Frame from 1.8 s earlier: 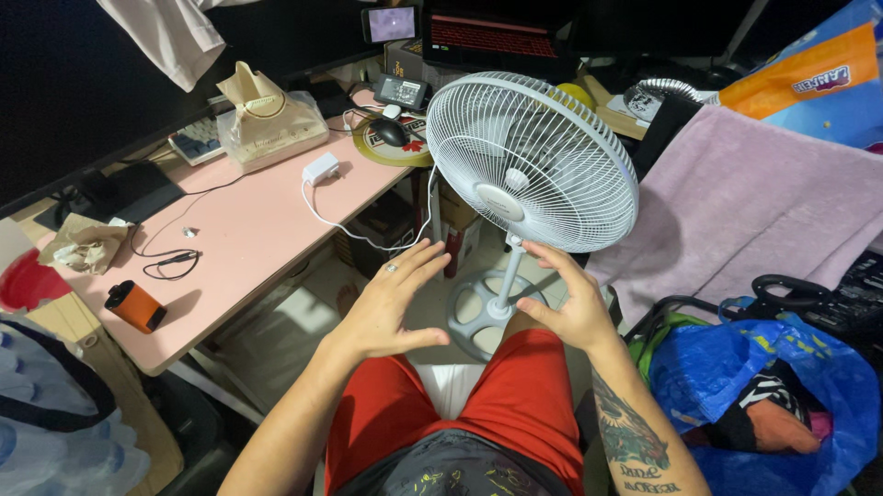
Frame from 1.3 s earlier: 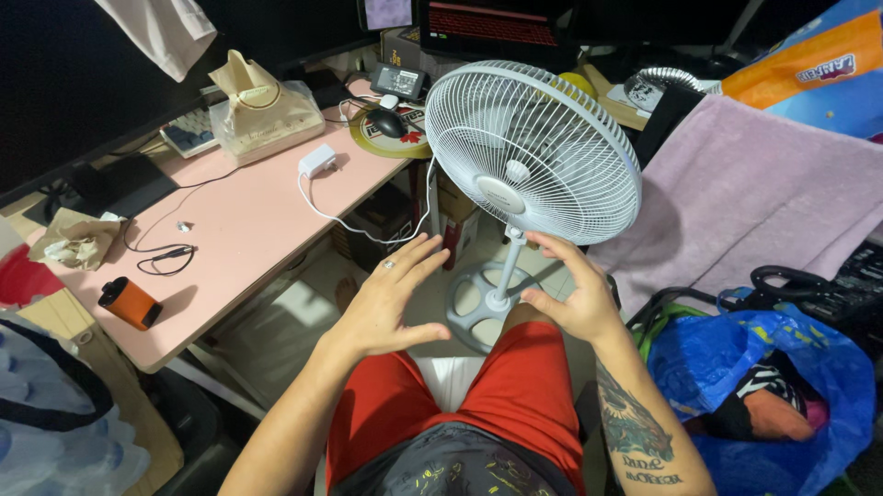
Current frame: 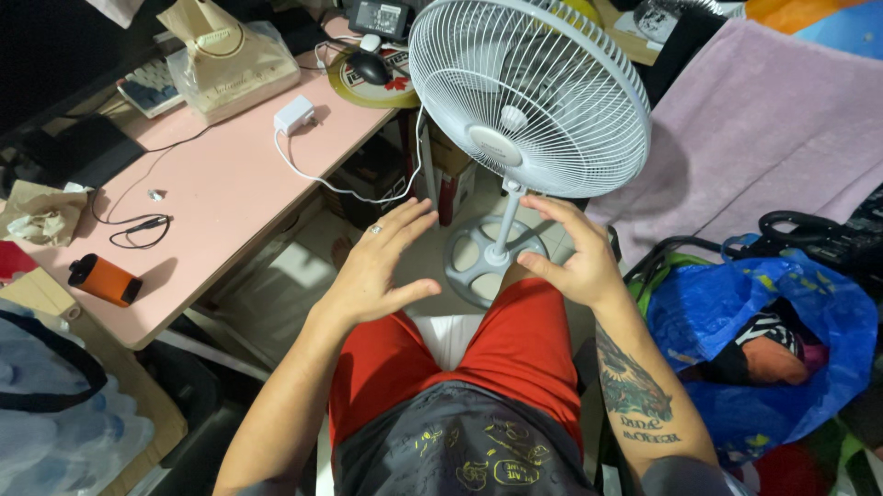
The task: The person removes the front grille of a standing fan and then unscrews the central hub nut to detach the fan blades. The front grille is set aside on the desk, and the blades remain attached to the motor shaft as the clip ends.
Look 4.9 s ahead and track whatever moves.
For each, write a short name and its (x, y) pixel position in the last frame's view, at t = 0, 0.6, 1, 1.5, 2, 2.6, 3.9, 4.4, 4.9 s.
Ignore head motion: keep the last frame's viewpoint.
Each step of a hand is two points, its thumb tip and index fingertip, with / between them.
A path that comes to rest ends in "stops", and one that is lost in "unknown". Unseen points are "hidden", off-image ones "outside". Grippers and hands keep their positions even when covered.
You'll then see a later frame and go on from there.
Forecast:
white standing fan: (521, 118) (521, 118) (521, 118) (521, 118) (521, 118) (521, 118) (530, 121) (532, 126) (546, 134)
left hand: (441, 288)/(432, 215) (440, 284)/(431, 213) (439, 280)/(430, 211) (437, 277)/(426, 212) (425, 271)/(417, 221) (390, 282)/(396, 276) (316, 135)/(288, 115) (399, 105)/(370, 62) (455, 89)/(431, 49)
right hand: (520, 258)/(530, 199) (513, 259)/(522, 202) (511, 256)/(520, 202) (514, 250)/(523, 199) (516, 254)/(515, 217) (529, 270)/(531, 266) (622, 103)/(635, 78) (628, 69)/(650, 29) (674, 155)/(698, 130)

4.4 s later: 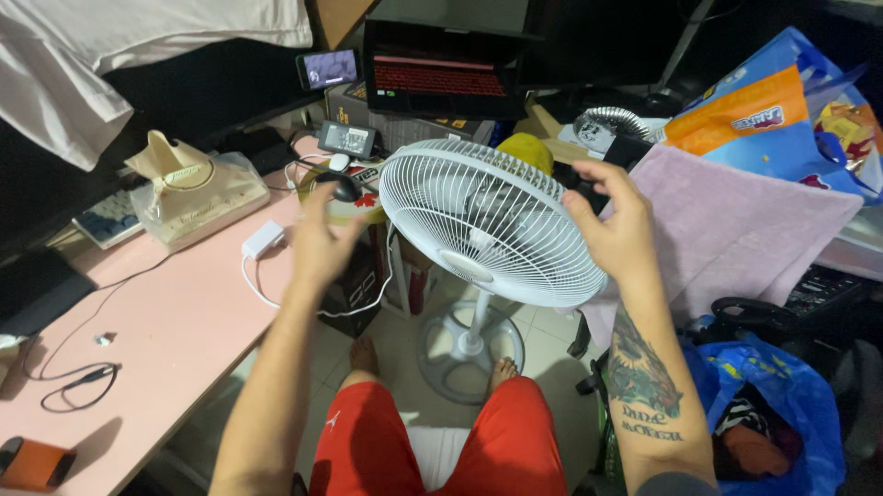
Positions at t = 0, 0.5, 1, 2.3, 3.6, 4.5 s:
white standing fan: (488, 236) (503, 235) (479, 261) (467, 265) (470, 256) (468, 230)
left hand: (362, 220)/(333, 184) (414, 205)/(390, 169) (394, 249)/(346, 223) (377, 260)/(333, 239) (344, 263)/(344, 244) (340, 232)/(345, 226)
right hand: (564, 194)/(577, 161) (619, 254)/(636, 229) (623, 266)/(625, 243) (612, 256)/(593, 232) (605, 280)/(587, 261) (589, 257)/(587, 246)

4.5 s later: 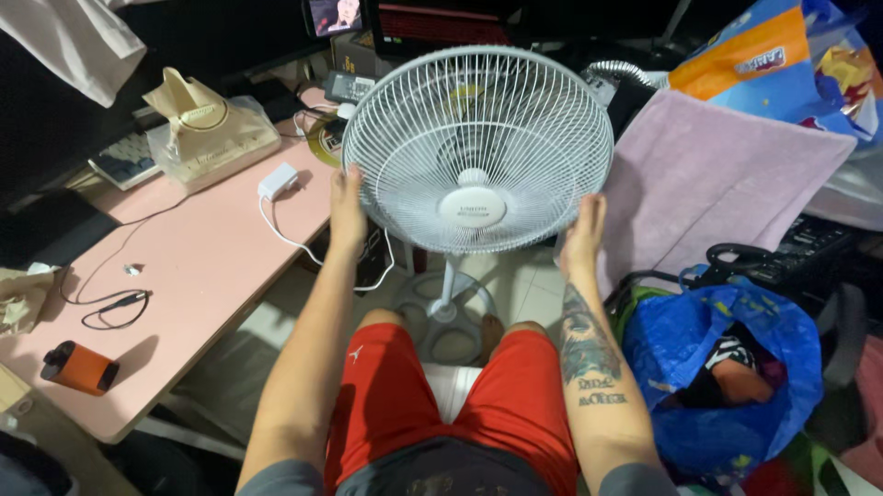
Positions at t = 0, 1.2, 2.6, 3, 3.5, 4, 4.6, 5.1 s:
left hand: (354, 166)/(356, 165) (366, 107)/(356, 96) (479, 43)/(472, 47) (470, 44)/(466, 40) (498, 58)/(475, 46) (571, 81)/(533, 67) (555, 86)/(524, 36) (533, 99)/(491, 64)
right hand: (590, 197)/(588, 190) (591, 119)/(611, 96) (501, 45)/(500, 31) (615, 121)/(594, 112) (615, 152)/(589, 148) (608, 127)/(590, 120) (607, 118)/(590, 121) (605, 118)/(591, 119)

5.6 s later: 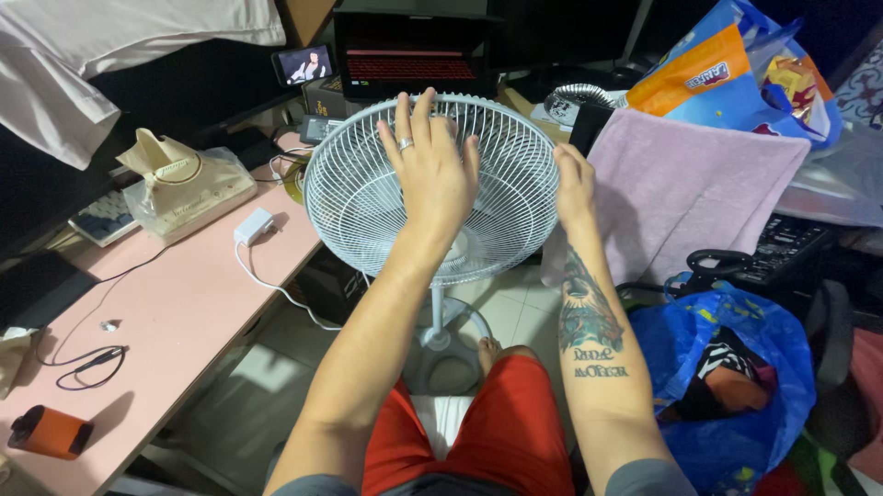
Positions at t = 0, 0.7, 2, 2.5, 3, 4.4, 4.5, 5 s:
left hand: (471, 140)/(452, 132) (436, 171)/(409, 144) (416, 181)/(379, 139) (524, 224)/(539, 191) (561, 222)/(569, 193) (549, 246)/(543, 213) (550, 249)/(545, 212) (546, 255)/(543, 224)
right hand: (561, 149)/(544, 149) (435, 106)/(436, 90) (476, 110)/(489, 83) (560, 243)/(556, 232) (562, 229)/(552, 220) (527, 231)/(544, 216) (529, 230)/(544, 216) (532, 232)/(532, 219)

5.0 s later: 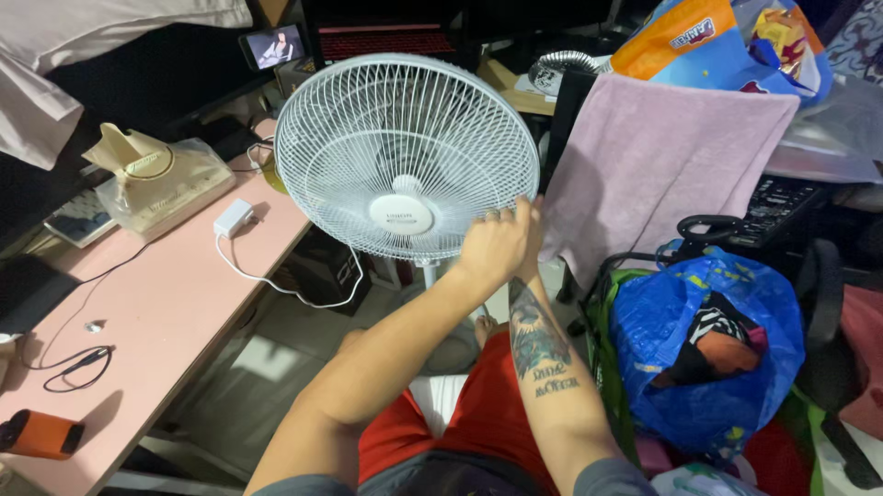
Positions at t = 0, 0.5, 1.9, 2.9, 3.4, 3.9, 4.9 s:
white standing fan: (407, 180) (410, 182) (423, 174) (424, 183) stops
left hand: (522, 228)/(517, 197) (423, 240)/(412, 206) (481, 175)/(464, 74) (440, 288)/(446, 288) (444, 260)/(445, 251) (448, 259)/(449, 255) (445, 251)/(448, 244)
right hand: (510, 206)/(509, 193) (499, 248)/(495, 237) (439, 287)/(455, 258) (459, 270)/(462, 264) (451, 271)/(454, 261) (453, 274)/(458, 261) (483, 248)/(467, 254)

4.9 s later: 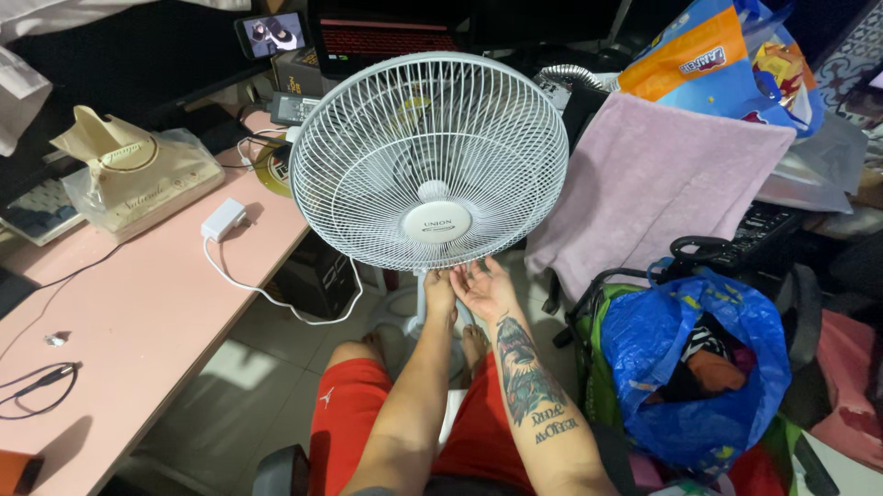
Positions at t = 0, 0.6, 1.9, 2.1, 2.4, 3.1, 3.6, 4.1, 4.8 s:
left hand: (450, 257)/(453, 250) (449, 255)/(448, 248) (316, 225)/(291, 217) (290, 193)/(284, 177) (298, 175)/(299, 174) (296, 156)/(300, 153) (296, 170)/(298, 176) (306, 197)/(305, 184) (301, 198)/(296, 185)
right hand: (487, 255)/(471, 261) (491, 257)/(477, 262) (387, 280)/(387, 273) (367, 245)/(368, 236) (373, 163)/(384, 122) (322, 168)/(330, 113) (326, 228)/(320, 207) (328, 242)/(321, 199) (326, 216)/(331, 215)

